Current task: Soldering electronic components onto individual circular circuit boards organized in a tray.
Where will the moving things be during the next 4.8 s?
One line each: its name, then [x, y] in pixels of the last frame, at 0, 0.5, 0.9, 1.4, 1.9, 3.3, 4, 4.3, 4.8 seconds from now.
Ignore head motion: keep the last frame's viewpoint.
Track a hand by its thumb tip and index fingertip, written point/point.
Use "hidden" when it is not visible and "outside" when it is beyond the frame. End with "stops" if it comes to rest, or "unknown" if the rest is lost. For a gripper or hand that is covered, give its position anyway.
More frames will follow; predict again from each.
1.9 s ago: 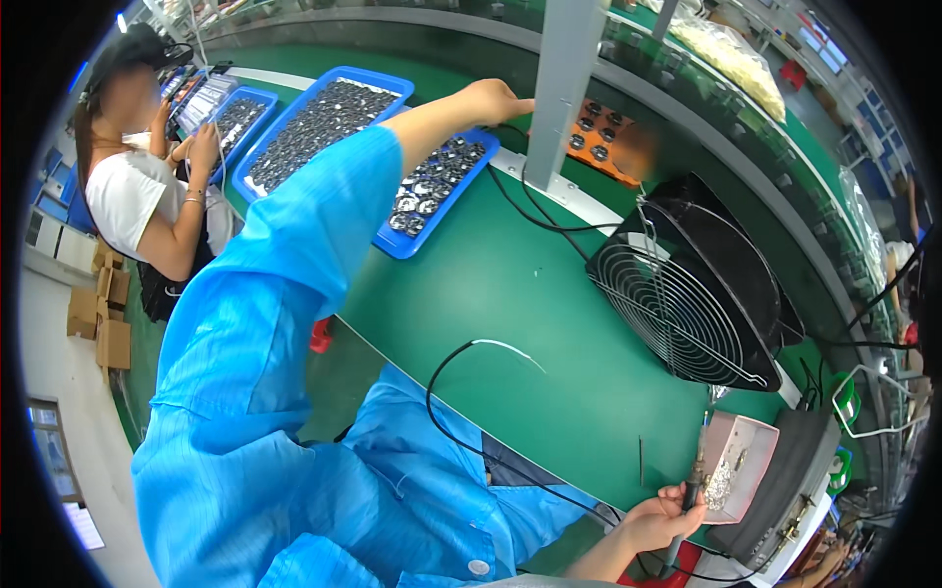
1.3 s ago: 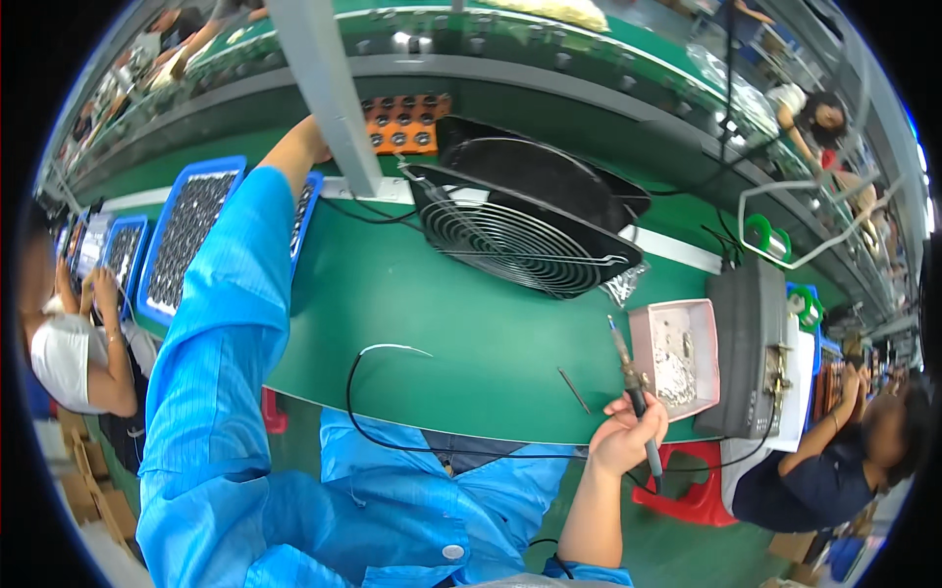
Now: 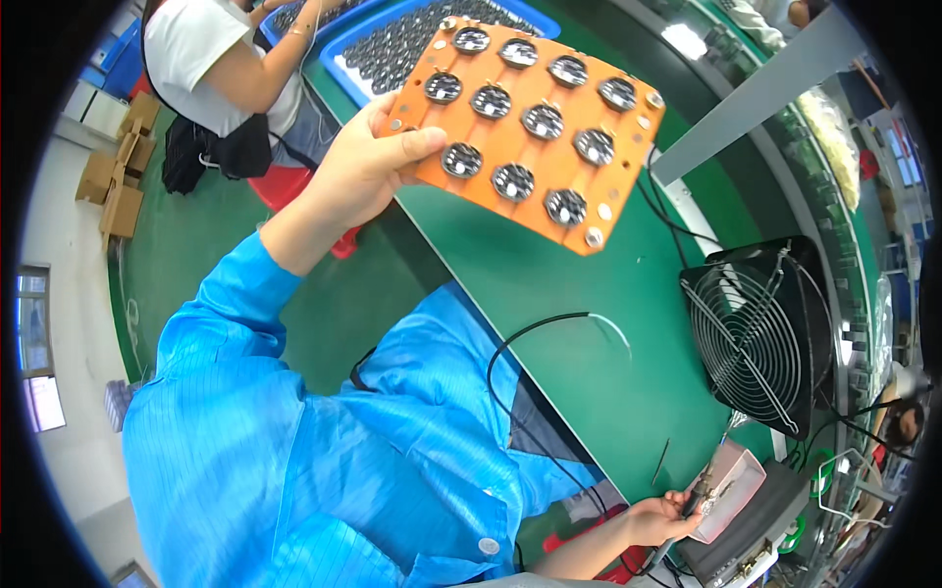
orange circuit board fixture: [523, 125] [567, 230] [584, 241] [452, 19] [438, 26] [462, 58] stops
blue tray of round circuit boards: [545, 115] [545, 115] [545, 115] [545, 115] [545, 115] [568, 353] [611, 400] stops
left hand: [438, 129]/[450, 92] [477, 247]/[484, 161] [494, 232]/[502, 161] [425, 25]/[423, 26] [413, 33]/[395, 54] [459, 358]/[488, 353] [583, 379]/[599, 372] [641, 385]/[659, 392] [641, 374]/[655, 387]

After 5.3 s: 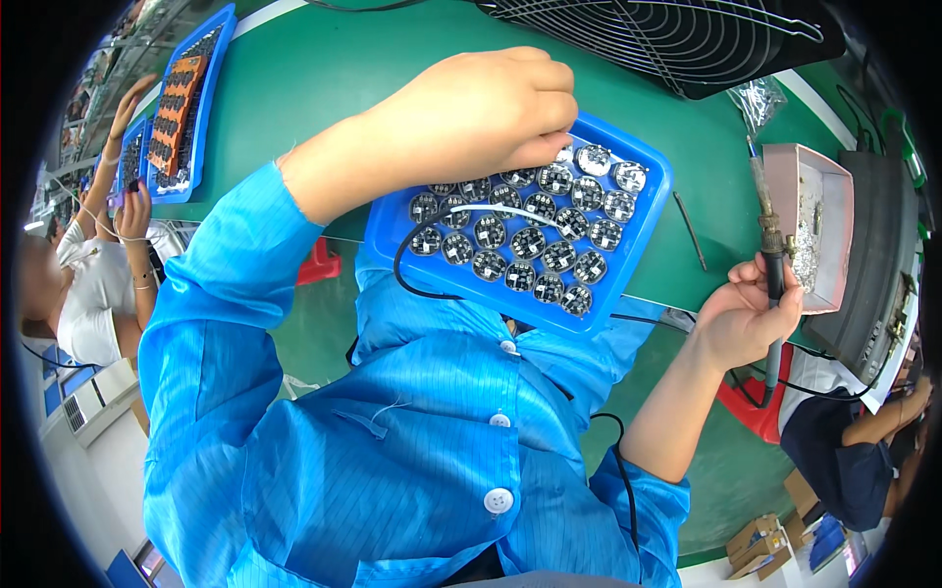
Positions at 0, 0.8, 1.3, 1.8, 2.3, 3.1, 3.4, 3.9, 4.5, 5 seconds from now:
left hand: [554, 141]/[557, 125] [584, 272]/[582, 246] [551, 260]/[548, 236] [557, 311]/[575, 299] [577, 279]/[595, 263] [505, 290]/[520, 268] [499, 244]/[507, 219] [444, 268]/[452, 242] [500, 255]/[516, 230] [494, 236]/[496, 217]

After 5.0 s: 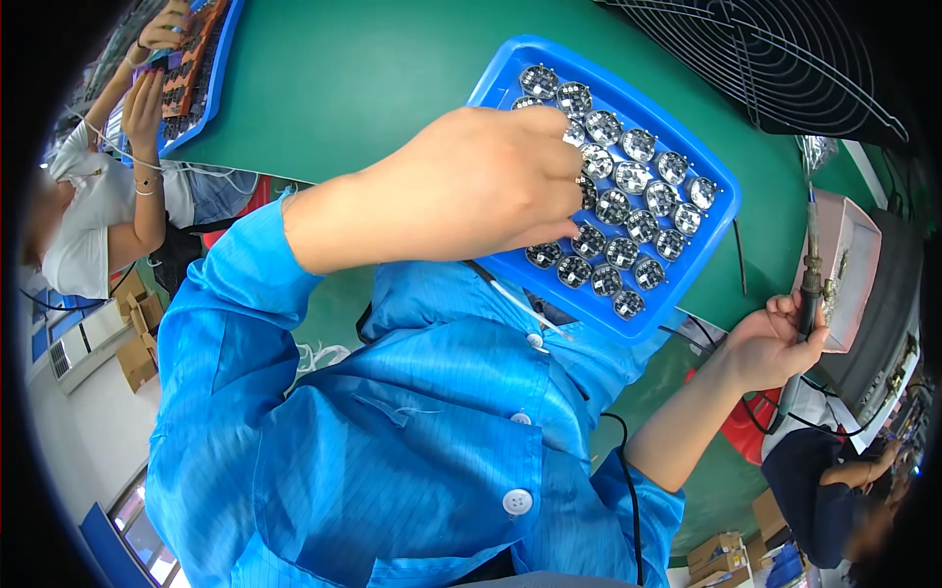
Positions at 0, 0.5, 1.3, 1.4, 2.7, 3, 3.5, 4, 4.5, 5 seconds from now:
left hand: [556, 224]/[564, 205] [606, 215]/[612, 199] [665, 198]/[670, 176] [663, 201]/[663, 179] [527, 209]/[551, 183] [547, 190]/[562, 169] [566, 212]/[591, 201] [537, 212]/[545, 188] [523, 188]/[527, 169] [473, 184]/[483, 167]

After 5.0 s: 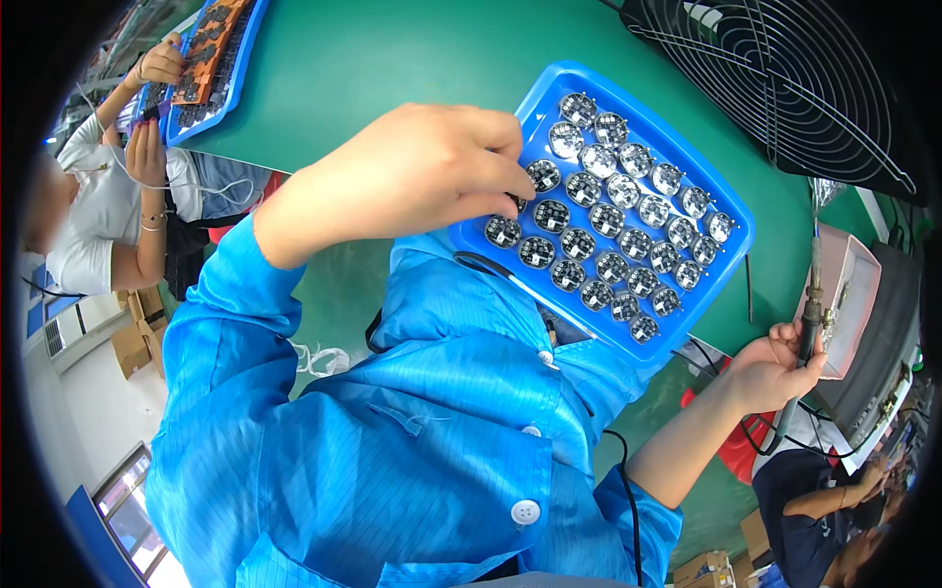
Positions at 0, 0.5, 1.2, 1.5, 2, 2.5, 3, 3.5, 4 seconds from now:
soldering iron: [811, 318] [810, 319] [809, 318] [808, 318] [811, 321] [760, 299] [675, 241] [665, 227] [661, 230]
solder wire in black and white sleeve: [473, 259] [473, 259] [473, 259] [473, 259] [493, 259] [437, 53] [514, 93] [545, 99] [560, 122]
left hand: [505, 203]/[516, 187] [533, 176]/[537, 155] [606, 128]/[606, 114] [616, 131]/[619, 112] [510, 286]/[541, 261] [500, 65]/[505, 22] [521, 82]/[533, 71] [527, 86]/[536, 77] [522, 111]/[536, 93]
right hand: [822, 366]/[814, 324] [822, 364]/[814, 322] [820, 368]/[813, 323] [820, 368]/[812, 324] [822, 372]/[815, 327] [786, 362]/[792, 315] [669, 267]/[703, 256] [654, 254]/[684, 236] [650, 254]/[682, 236]

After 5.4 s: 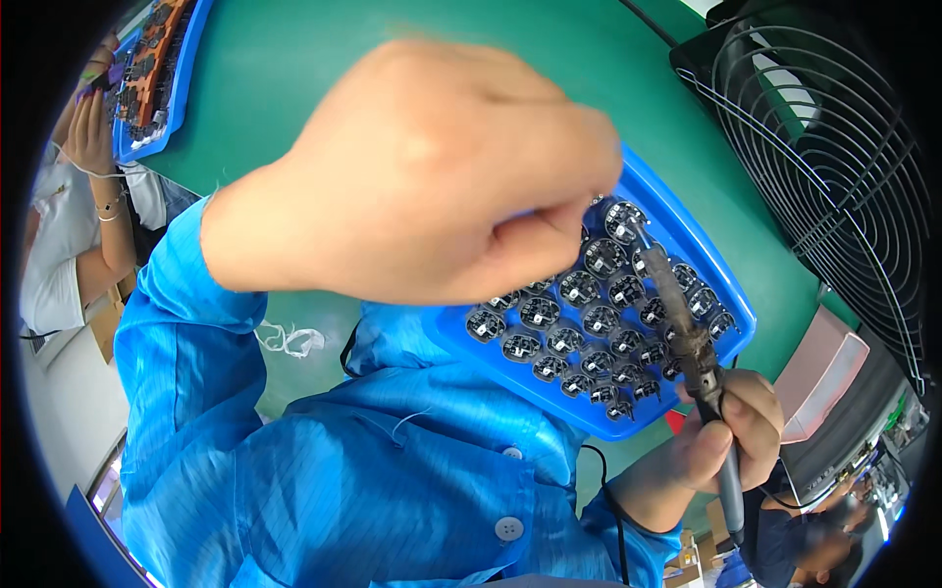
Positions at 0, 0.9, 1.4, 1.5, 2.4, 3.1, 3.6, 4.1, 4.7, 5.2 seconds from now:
soldering iron: [701, 375] [692, 355] [691, 354] [690, 350] [691, 380] [684, 382] [725, 401] [713, 391] [715, 389] [734, 416]
solder wire in black and white sleeve: [567, 209] [590, 211] [591, 218] [593, 219] [616, 239] [617, 239] [647, 283] [637, 259] [640, 273] [595, 269]
left hand: [535, 181]/[579, 181] [546, 188]/[580, 192] [545, 187]/[579, 191] [546, 188]/[580, 192] [587, 222]/[622, 230] [584, 219]/[616, 224] [615, 256]/[649, 265] [622, 241]/[655, 254] [606, 256]/[643, 264] [616, 259]/[659, 270]
right hand: [700, 426]/[721, 397] [684, 381]/[712, 361] [684, 382]/[711, 363] [684, 382]/[713, 362] [679, 414]/[704, 393] [676, 408]/[694, 393] [722, 443]/[741, 417] [709, 420]/[730, 402] [715, 417]/[734, 400] [731, 459]/[749, 430]

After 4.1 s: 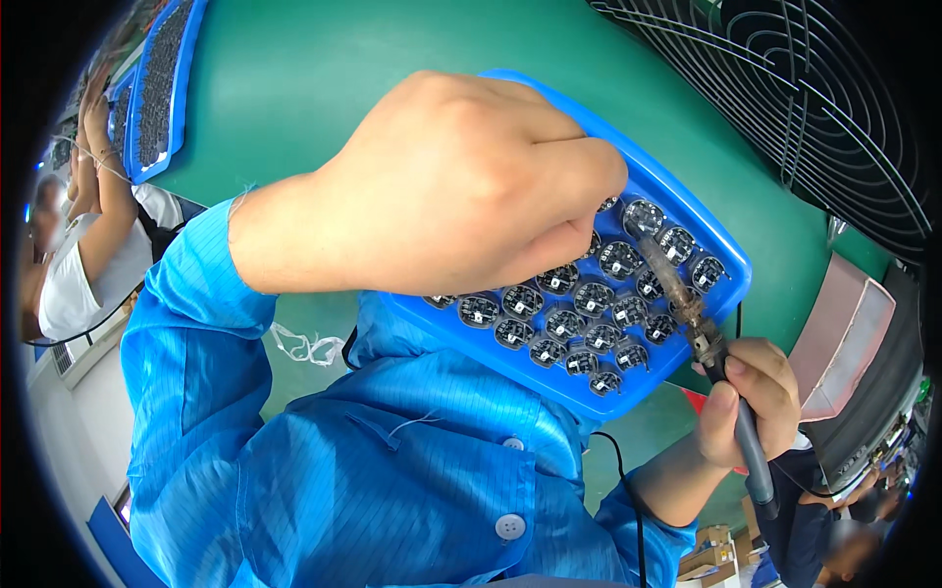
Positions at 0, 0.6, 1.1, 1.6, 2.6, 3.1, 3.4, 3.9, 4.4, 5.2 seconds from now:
soldering iron: [711, 353] [712, 350] [741, 383] [727, 361] [729, 363] [723, 364] [735, 390] [786, 448] [745, 400] [743, 371]
solder wire in black and white sleeve: [601, 209] [608, 225] [557, 226] [652, 245] [655, 258] [650, 251] [650, 239] [466, 460] [695, 277] [690, 273]
left hand: [565, 183]/[595, 186] [552, 202]/[587, 201] [550, 197]/[593, 197] [615, 226]/[646, 234] [607, 230]/[633, 227] [615, 222]/[639, 217] [610, 211]/[636, 207] [496, 477]/[507, 473] [674, 266]/[687, 266] [661, 252]/[671, 241]
right hand: [707, 386]/[734, 365] [713, 382]/[738, 362] [739, 435]/[762, 399] [720, 401]/[747, 378] [727, 399]/[746, 379] [728, 401]/[746, 380] [739, 446]/[758, 410] [792, 475]/[794, 456] [745, 424]/[762, 411] [739, 394]/[758, 384]

